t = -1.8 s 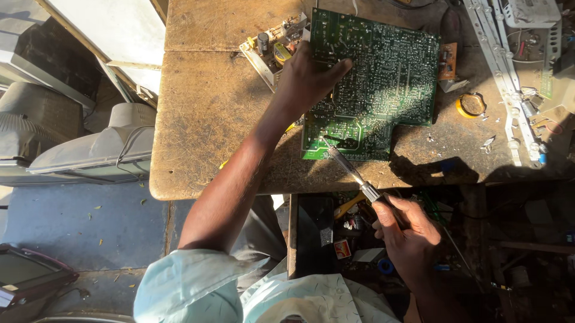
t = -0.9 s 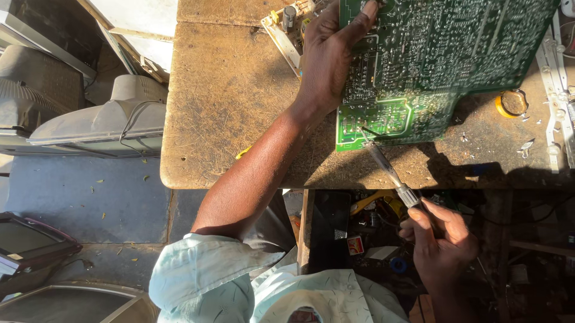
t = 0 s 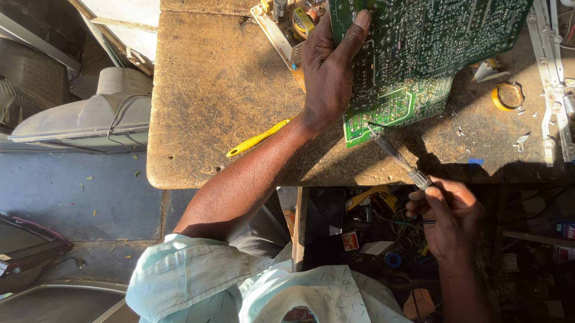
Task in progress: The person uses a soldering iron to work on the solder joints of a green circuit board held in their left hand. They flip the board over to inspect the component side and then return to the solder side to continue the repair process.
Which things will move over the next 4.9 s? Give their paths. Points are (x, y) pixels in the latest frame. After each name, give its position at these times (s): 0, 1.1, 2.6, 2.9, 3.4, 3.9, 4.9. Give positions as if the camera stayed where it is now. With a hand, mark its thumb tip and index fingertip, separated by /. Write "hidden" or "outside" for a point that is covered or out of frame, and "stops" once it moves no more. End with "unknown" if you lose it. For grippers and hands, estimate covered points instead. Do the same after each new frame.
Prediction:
green circuit board: (420, 40) (469, 71) (461, 33) (461, 33) (460, 34) (460, 35) (468, 31)
soldering iron: (415, 174) (502, 192) (448, 168) (446, 168) (446, 169) (446, 169) (454, 164)
left hand: (359, 24)/(370, 20) (412, 86)/(408, 79) (378, 29)/(397, 23) (377, 28)/(397, 21) (377, 28)/(397, 23) (375, 27)/(393, 24) (383, 36)/(394, 23)
right hand: (432, 190)/(430, 182) (512, 220)/(514, 215) (471, 189)/(471, 181) (469, 191)/(469, 182) (466, 191)/(469, 182) (466, 191)/(468, 182) (471, 182)/(484, 174)

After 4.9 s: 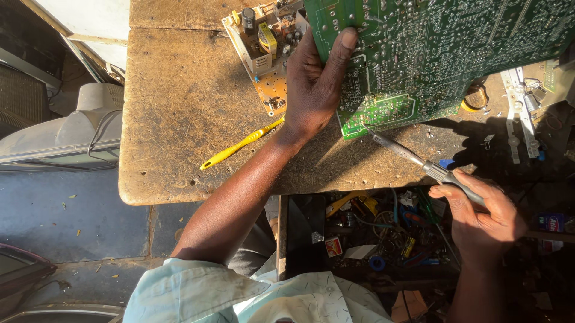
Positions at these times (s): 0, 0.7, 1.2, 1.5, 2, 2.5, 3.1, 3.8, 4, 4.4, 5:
green circuit board: (427, 40) (424, 45) (425, 51) (420, 59) (416, 79) (421, 63) (404, 42) (403, 43) (403, 43) (396, 48) (399, 39)
soldering iron: (429, 168) (432, 162) (430, 160) (425, 165) (436, 171) (441, 181) (420, 167) (418, 165) (418, 165) (442, 183) (428, 174)
left hand: (346, 47)/(357, 33) (363, 64)/(361, 71) (360, 77)/(367, 62) (352, 94)/(358, 79) (348, 123)/(354, 112) (341, 92)/(343, 77) (330, 63)/(332, 38) (333, 63)/(336, 43) (333, 62)/(336, 41) (332, 63)/(336, 49) (328, 62)/(331, 43)
right hand: (447, 185)/(458, 176) (457, 181)/(465, 163) (455, 178)/(463, 159) (449, 181)/(456, 165) (460, 192)/(466, 183) (461, 200)/(465, 193) (440, 179)/(442, 172) (438, 179)/(440, 173) (438, 179)/(440, 174) (461, 203)/(465, 197) (451, 191)/(453, 185)

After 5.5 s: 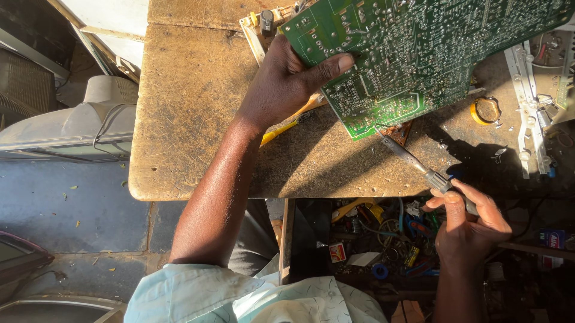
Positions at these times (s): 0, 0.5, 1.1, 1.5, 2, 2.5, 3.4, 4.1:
soldering iron: (429, 175) (425, 175) (423, 174) (421, 174) (420, 175) (425, 168) (405, 178) (405, 178)
left hand: (346, 67)/(351, 48) (346, 69)/(352, 47) (345, 68)/(352, 48) (344, 67)/(351, 47) (345, 67)/(351, 51) (342, 67)/(346, 48) (339, 61)/(343, 49) (333, 68)/(336, 51)
right hand: (451, 192)/(452, 187) (448, 191)/(448, 185) (448, 192)/(446, 185) (445, 192)/(441, 185) (440, 194)/(438, 184) (445, 184)/(447, 171) (423, 197)/(419, 190) (419, 199)/(422, 185)

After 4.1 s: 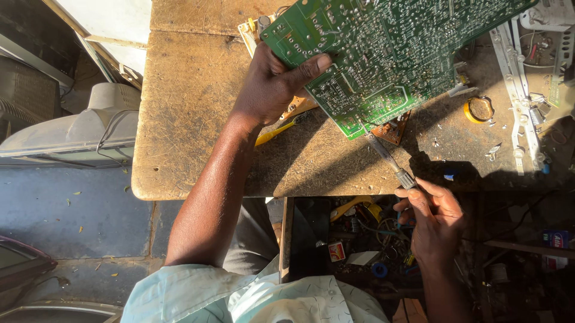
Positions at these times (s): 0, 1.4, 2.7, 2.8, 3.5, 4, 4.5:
soldering iron: (401, 173) (428, 179) (412, 171) (411, 170) (410, 170) (389, 178) (395, 174)
left hand: (324, 65)/(327, 50) (334, 56)/(333, 37) (329, 56)/(330, 34) (329, 55)/(330, 33) (329, 55)/(329, 33) (326, 54)/(325, 34) (324, 55)/(325, 41)
right hand: (415, 193)/(417, 179) (452, 198)/(452, 190) (433, 188)/(432, 180) (433, 187)/(431, 178) (426, 183)/(424, 175) (399, 196)/(400, 186) (406, 193)/(410, 180)

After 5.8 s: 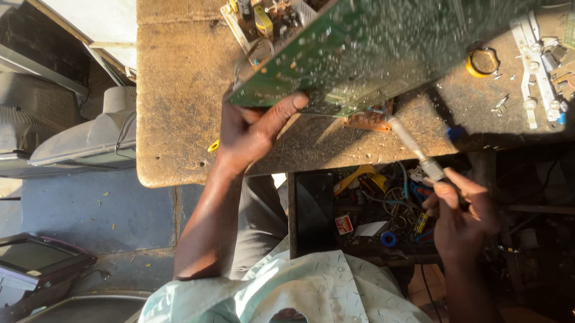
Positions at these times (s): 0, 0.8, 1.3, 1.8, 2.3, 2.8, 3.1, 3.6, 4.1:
green circuit board: (382, 52) (369, 26) (382, 20) (379, 11) outside outside outside outside outside
soldering iron: (427, 163) (460, 124) (445, 89) (537, 84) (555, 123) (443, 136) (441, 129) (432, 121) (417, 131)
left hand: (304, 101)/(302, 86) (295, 40)/(297, 26) (301, 24)/(306, 9) (311, 34)/(314, 12) (301, 33)/(301, 4) (300, 29)/(303, 6) (300, 28)/(302, 8) (300, 32)/(302, 6) (299, 30)/(298, 3)
right hand: (442, 185)/(445, 175) (400, 155)/(429, 151) (393, 107)/(434, 97) (481, 103)/(514, 93) (520, 153)/(521, 150) (460, 153)/(472, 148) (461, 146)/(471, 140) (453, 139)/(463, 132) (435, 154)/(445, 142)

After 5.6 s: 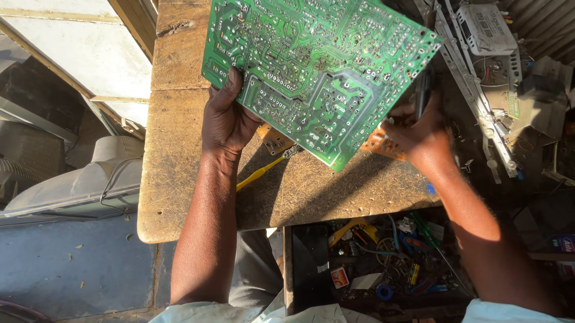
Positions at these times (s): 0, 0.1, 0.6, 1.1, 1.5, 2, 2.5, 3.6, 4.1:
green circuit board: (316, 65) (318, 66) (367, 74) (365, 79) (359, 78) stops
soldering iron: (424, 81) (441, 51) (534, 47) (476, 191) (424, 186) (420, 183) (417, 185) (416, 189) (411, 191)
small orange-brown circuit board: (385, 144) (399, 128) hidden hidden hidden hidden hidden hidden hidden
left hand: (232, 73)/(248, 55) (234, 74)/(249, 55) (296, 103)/(298, 84) (306, 105)/(305, 82) (306, 103)/(307, 86) (307, 106)/(309, 91) (308, 107)/(309, 90) (308, 114)/(309, 89) (305, 119)/(303, 92)
right hand: (384, 124)/(416, 99) (395, 102)/(436, 78) (490, 83)/(487, 87) (491, 214)/(500, 206) (441, 203)/(451, 195) (434, 200)/(442, 193) (432, 203)/(440, 195) (429, 207)/(437, 199) (426, 211)/(434, 199)

